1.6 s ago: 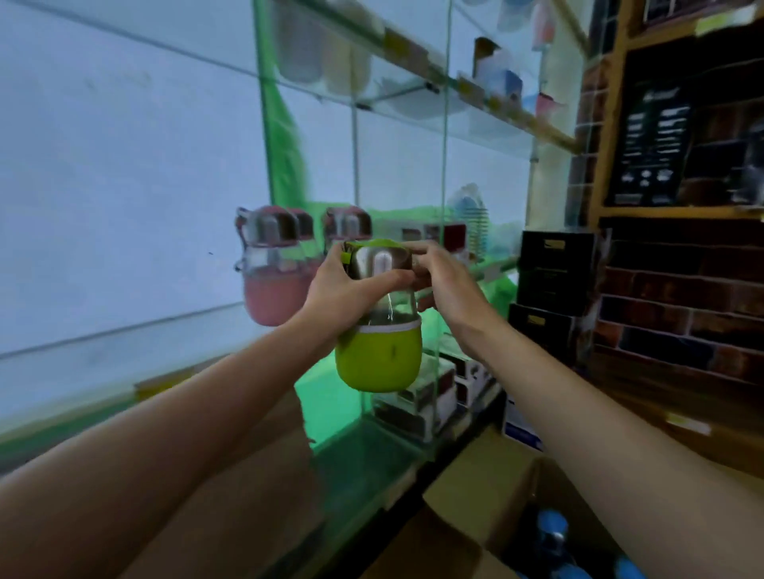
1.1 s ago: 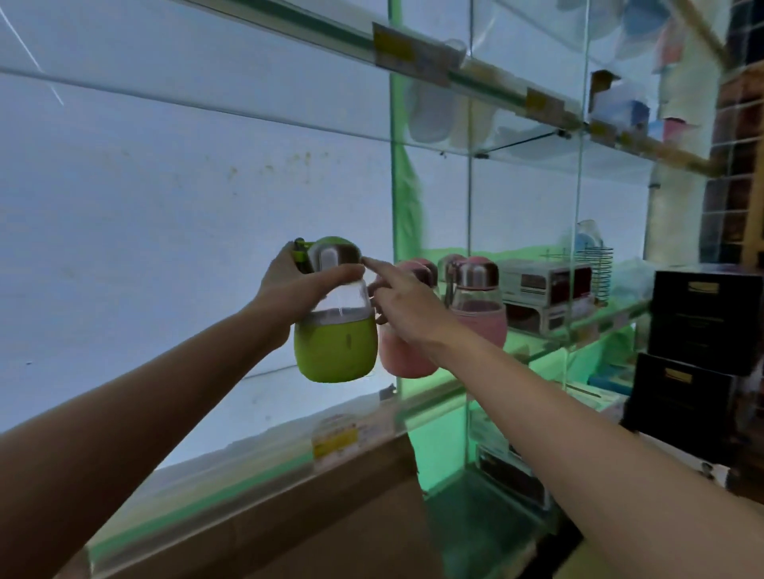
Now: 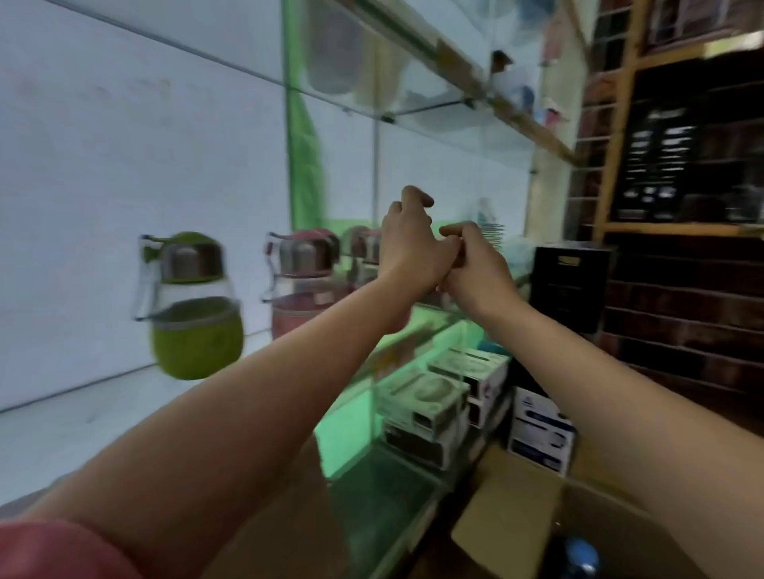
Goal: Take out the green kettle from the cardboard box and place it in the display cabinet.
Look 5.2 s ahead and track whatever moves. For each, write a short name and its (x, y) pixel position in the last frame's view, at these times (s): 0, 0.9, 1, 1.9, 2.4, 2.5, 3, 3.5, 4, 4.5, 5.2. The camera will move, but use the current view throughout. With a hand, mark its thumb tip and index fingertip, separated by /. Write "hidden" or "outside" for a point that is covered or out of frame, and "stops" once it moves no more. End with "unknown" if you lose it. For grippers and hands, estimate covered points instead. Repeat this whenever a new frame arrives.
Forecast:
green kettle with steel lid: hidden outside outside outside (741, 564) (693, 528) (372, 344) (219, 337) (226, 346) stops
left hand: (448, 236)/(430, 204) outside/(752, 578) outside outside outside/(731, 519) (728, 548)/(701, 488) (422, 312)/(376, 286) (263, 303)/(225, 288) (283, 262)/(199, 212) (530, 399)/(480, 357) outside/(683, 561)
right hand: (440, 270)/(435, 235) outside outside outside (718, 525)/(682, 467) (671, 484)/(641, 424) (396, 276)/(401, 269) (254, 376)/(248, 315) (317, 369)/(302, 305) (532, 429)/(509, 382) outside

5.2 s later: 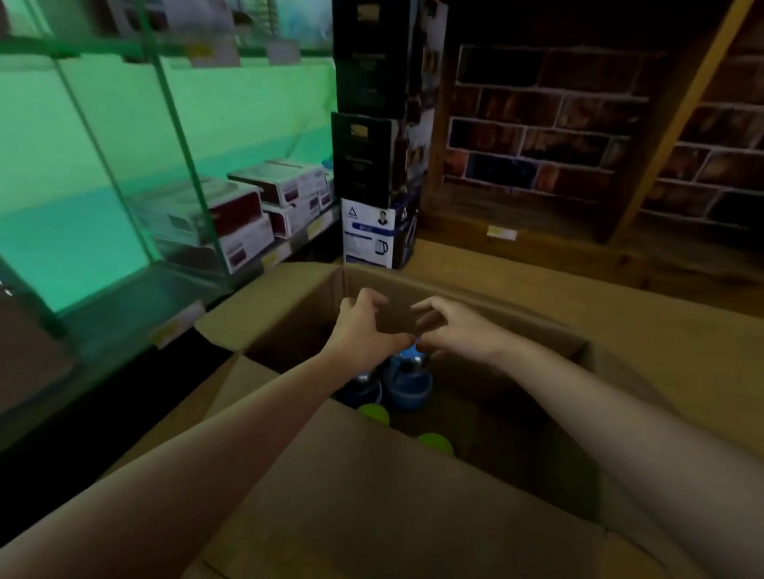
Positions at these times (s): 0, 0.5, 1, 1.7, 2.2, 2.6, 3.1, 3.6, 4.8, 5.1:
green kettle with steel lid: (436, 445) (428, 444) (438, 426) (250, 247) hidden hidden hidden hidden hidden hidden
left hand: (412, 335)/(386, 298) (431, 395)/(422, 357) (423, 388)/(413, 355) (322, 242)/(260, 173) unknown
right hand: (413, 340)/(405, 309) (432, 448)/(410, 420) (436, 430)/(417, 396) (233, 216)/(262, 158) unknown

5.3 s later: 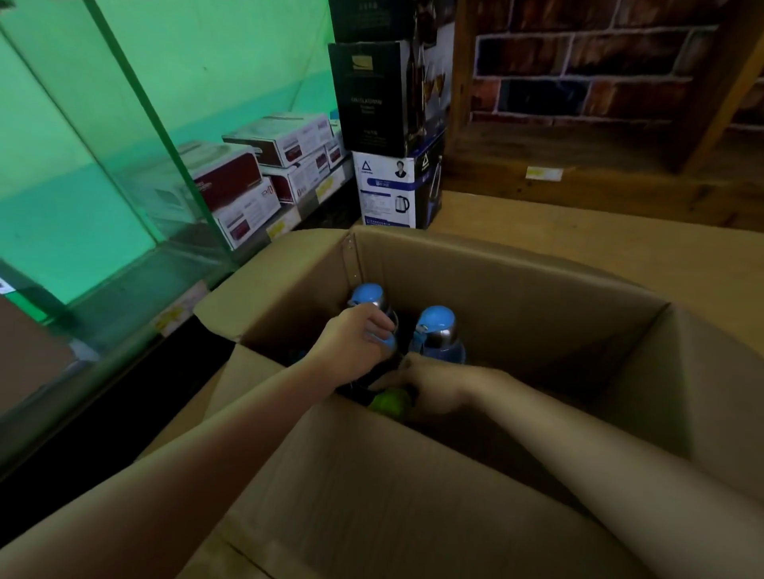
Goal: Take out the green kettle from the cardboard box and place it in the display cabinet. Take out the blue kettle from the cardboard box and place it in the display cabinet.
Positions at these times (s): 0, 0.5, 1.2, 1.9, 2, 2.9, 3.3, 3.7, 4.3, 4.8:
green kettle with steel lid: (390, 404) (403, 389) outside hidden hidden hidden hidden hidden hidden hidden
blue kettle with steel lid: (437, 337) (437, 337) (437, 337) (437, 337) (437, 337) (437, 337) (437, 337) (437, 337) (439, 347) (442, 352)
left hand: (384, 347)/(392, 328) (366, 342)/(381, 322) (118, 152)/(6, 29) unknown
right hand: (402, 411)/(369, 382) (404, 399)/(390, 363) outside/(31, 25) unknown

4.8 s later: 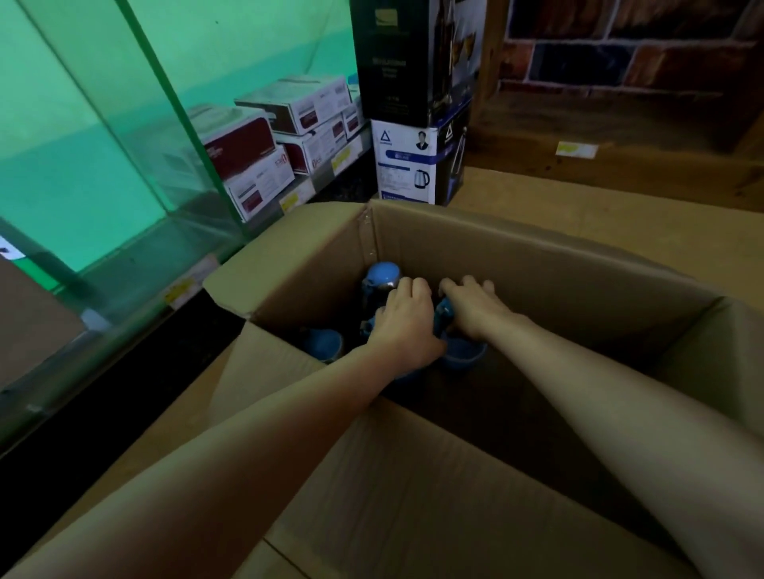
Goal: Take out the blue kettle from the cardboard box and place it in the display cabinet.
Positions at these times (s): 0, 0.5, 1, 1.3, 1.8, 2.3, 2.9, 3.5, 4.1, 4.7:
blue kettle with steel lid: (460, 337) (363, 221) hidden hidden hidden hidden hidden hidden hidden hidden
blue kettle with steel lid: (400, 364) (400, 364) (400, 364) (400, 364) (400, 364) (400, 364) (400, 364) (400, 364) (389, 347) (392, 338)
left hand: (443, 341)/(430, 291) (399, 217)/(329, 140) unknown
right hand: (452, 322)/(439, 290) (331, 188)/(349, 121) unknown

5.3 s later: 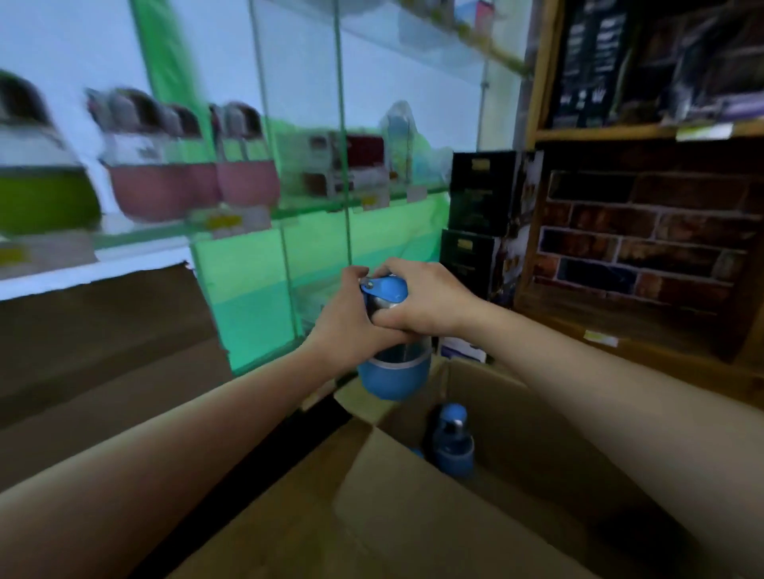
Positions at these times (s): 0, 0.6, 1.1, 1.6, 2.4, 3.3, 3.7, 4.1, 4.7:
blue kettle with steel lid: (393, 339) outside outside outside stops
blue kettle with steel lid: (452, 441) (452, 441) (452, 441) (452, 441) (452, 441) (454, 430) (454, 440) (460, 400) (44, 217)
left hand: (412, 333)/(375, 271) outside outside outside (377, 303)/(360, 244) (465, 427)/(449, 384) (453, 429)/(448, 382) (466, 412)/(443, 347) (139, 219)/(75, 111)
right hand: (370, 314)/(365, 280) outside outside outside (338, 288)/(350, 269) (447, 411)/(445, 393) (454, 441)/(445, 403) (442, 394)/(448, 358) (16, 170)/(87, 126)

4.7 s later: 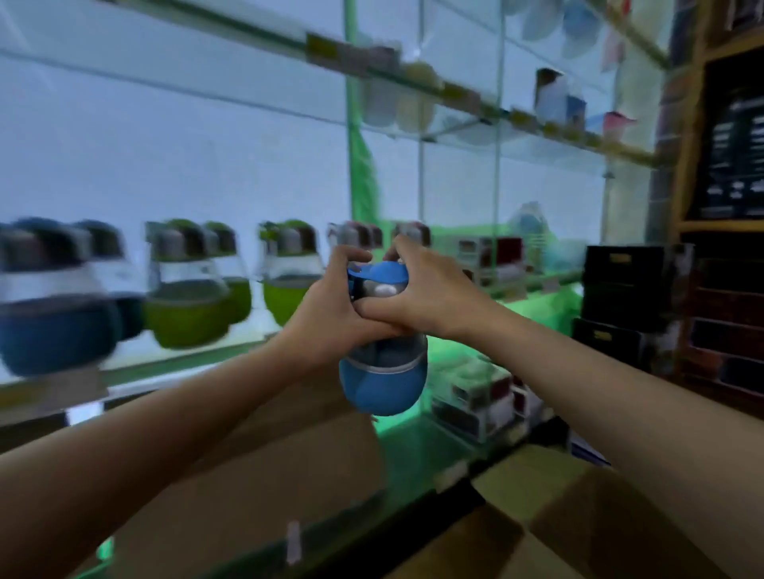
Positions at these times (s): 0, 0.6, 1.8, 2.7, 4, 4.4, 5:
blue kettle with steel lid: (382, 339) outside outside outside hidden hidden hidden
blue kettle with steel lid: hidden hidden hidden hidden (573, 553) (568, 519) (558, 446)
left hand: (415, 336)/(373, 261) outside outside (249, 250)/(242, 227) (540, 521)/(566, 504) (535, 526)/(572, 508) (574, 453)/(519, 376)
right hand: (349, 302)/(383, 272) outside outside (253, 244)/(236, 225) (559, 559)/(544, 539) unknown

